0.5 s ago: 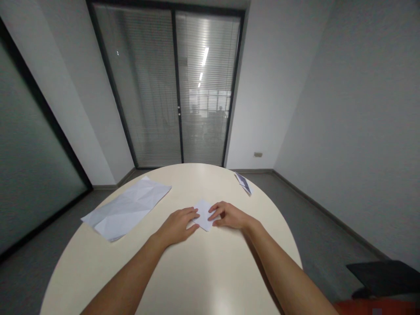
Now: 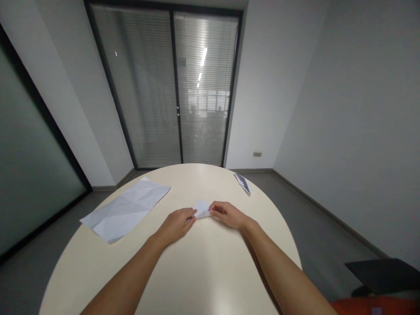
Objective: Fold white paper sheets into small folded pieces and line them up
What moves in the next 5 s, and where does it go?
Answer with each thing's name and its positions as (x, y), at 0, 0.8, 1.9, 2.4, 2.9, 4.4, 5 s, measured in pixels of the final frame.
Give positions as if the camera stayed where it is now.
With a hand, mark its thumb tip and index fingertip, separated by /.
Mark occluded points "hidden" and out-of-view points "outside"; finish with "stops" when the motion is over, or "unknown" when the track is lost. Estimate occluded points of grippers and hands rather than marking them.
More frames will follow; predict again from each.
left hand: (195, 218)/(198, 217) (192, 213)/(194, 205) (196, 221)/(201, 212) (196, 223)/(200, 211) (195, 220)/(197, 209) (197, 221)/(200, 212) (192, 210)/(193, 202)
right hand: (210, 213)/(210, 215) (207, 207)/(206, 207) (202, 217)/(200, 216) (212, 214)/(207, 212) (210, 214)/(205, 213) (203, 219)/(201, 215) (205, 212)/(201, 208)

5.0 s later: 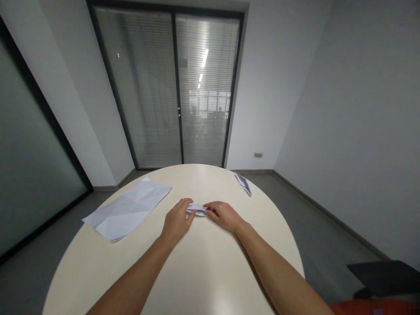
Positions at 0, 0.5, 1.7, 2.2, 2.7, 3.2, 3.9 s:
white folded paper boat: (198, 211) (201, 211) (203, 214) (203, 215) (202, 217) (201, 219) (205, 216)
left hand: (193, 210)/(194, 202) (192, 211)/(194, 200) (196, 222)/(205, 221) (198, 217)/(199, 219) (200, 221)/(206, 221) (193, 220)/(203, 219) (201, 219)/(200, 220)
right hand: (206, 212)/(203, 209) (209, 207)/(204, 197) (207, 211)/(201, 209) (205, 221)/(202, 209) (205, 220)/(198, 207) (196, 226)/(199, 204) (206, 224)/(203, 207)

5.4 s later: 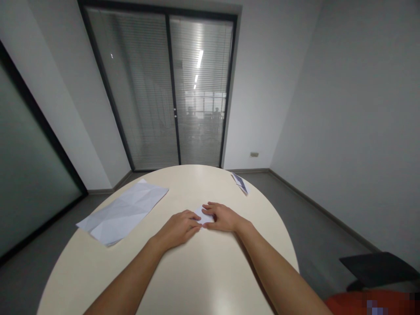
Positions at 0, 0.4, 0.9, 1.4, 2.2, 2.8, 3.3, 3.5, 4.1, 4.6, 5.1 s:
left hand: (200, 228)/(203, 229) (200, 222)/(203, 223) (202, 229)/(203, 237) (201, 224)/(206, 224) (201, 222)/(204, 210) (200, 224)/(203, 211) (197, 219)/(202, 210) (196, 217)/(201, 211) (198, 219)/(200, 211) (197, 219)/(200, 210) (195, 215)/(193, 200)
right hand: (204, 227)/(201, 212) (205, 227)/(201, 212) (207, 227)/(201, 211) (206, 228)/(202, 211) (206, 227)/(201, 210) (208, 223)/(200, 208) (206, 223)/(201, 209) (206, 220)/(201, 209) (204, 220)/(203, 210) (205, 219)/(204, 211) (203, 215)/(199, 203)

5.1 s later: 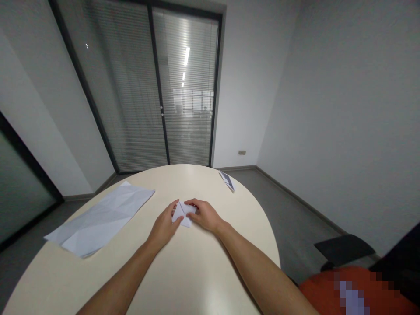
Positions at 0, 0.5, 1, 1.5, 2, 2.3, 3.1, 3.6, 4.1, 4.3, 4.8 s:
white folded paper boat: (184, 214) (187, 217) (188, 224) (188, 222) (187, 211) (186, 206) (186, 210) (188, 211) stops
left hand: (181, 216)/(179, 201) (183, 212)/(184, 203) (185, 213)/(186, 212) (184, 210)/(185, 210) (176, 203)/(175, 204) (171, 202)/(169, 199) (167, 218)/(176, 210) (178, 217)/(183, 212) (180, 218)/(185, 215) (180, 220)/(186, 219) (180, 220)/(187, 214)
right hand: (189, 215)/(184, 204) (188, 211)/(186, 205) (187, 210)/(186, 212) (188, 208)/(189, 211) (196, 197)/(196, 197) (200, 196)/(200, 195) (207, 209)/(195, 204) (207, 209)/(197, 208) (192, 215)/(188, 214) (191, 214)/(189, 213) (187, 220)/(183, 206)

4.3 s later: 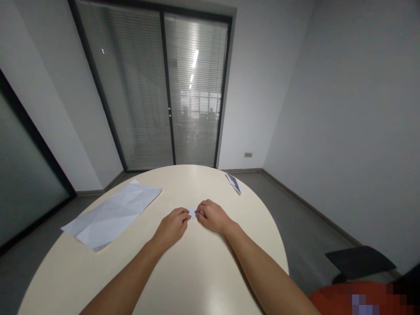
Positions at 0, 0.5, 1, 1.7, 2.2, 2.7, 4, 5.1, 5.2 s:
left hand: (186, 219)/(192, 219) (186, 219)/(193, 214) (187, 216)/(190, 217) (191, 223)/(194, 211) (189, 224)/(193, 210) (189, 218)/(191, 216) (187, 216)/(186, 216) (188, 217)/(192, 214) (189, 218)/(194, 212)
right hand: (197, 214)/(195, 213) (193, 220)/(189, 206) (196, 216)/(190, 205) (195, 215)/(196, 202) (197, 215)/(193, 202) (196, 213)/(198, 202) (196, 215)/(195, 203) stops

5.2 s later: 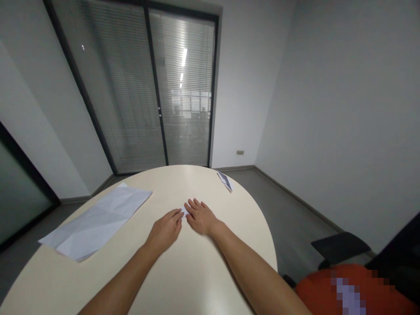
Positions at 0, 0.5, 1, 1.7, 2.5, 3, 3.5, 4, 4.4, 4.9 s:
white folded paper boat: (184, 213) (183, 212) (186, 212) (185, 212) (187, 208) (191, 197) (206, 186) (213, 182) (215, 179) (214, 179)
left hand: (180, 219)/(185, 213) (179, 219)/(184, 214) (178, 219)/(182, 212) (177, 219)/(180, 213) (173, 214)/(179, 210) (165, 208)/(163, 196) (170, 214)/(172, 205) stops
right hand: (186, 215)/(185, 204) (187, 216)/(183, 206) (194, 213)/(190, 204) (194, 214)/(191, 210) (197, 206)/(196, 202) (205, 196)/(203, 198) (217, 192)/(215, 191) (217, 193)/(215, 192) (220, 188)/(218, 189) (217, 188)/(216, 183)

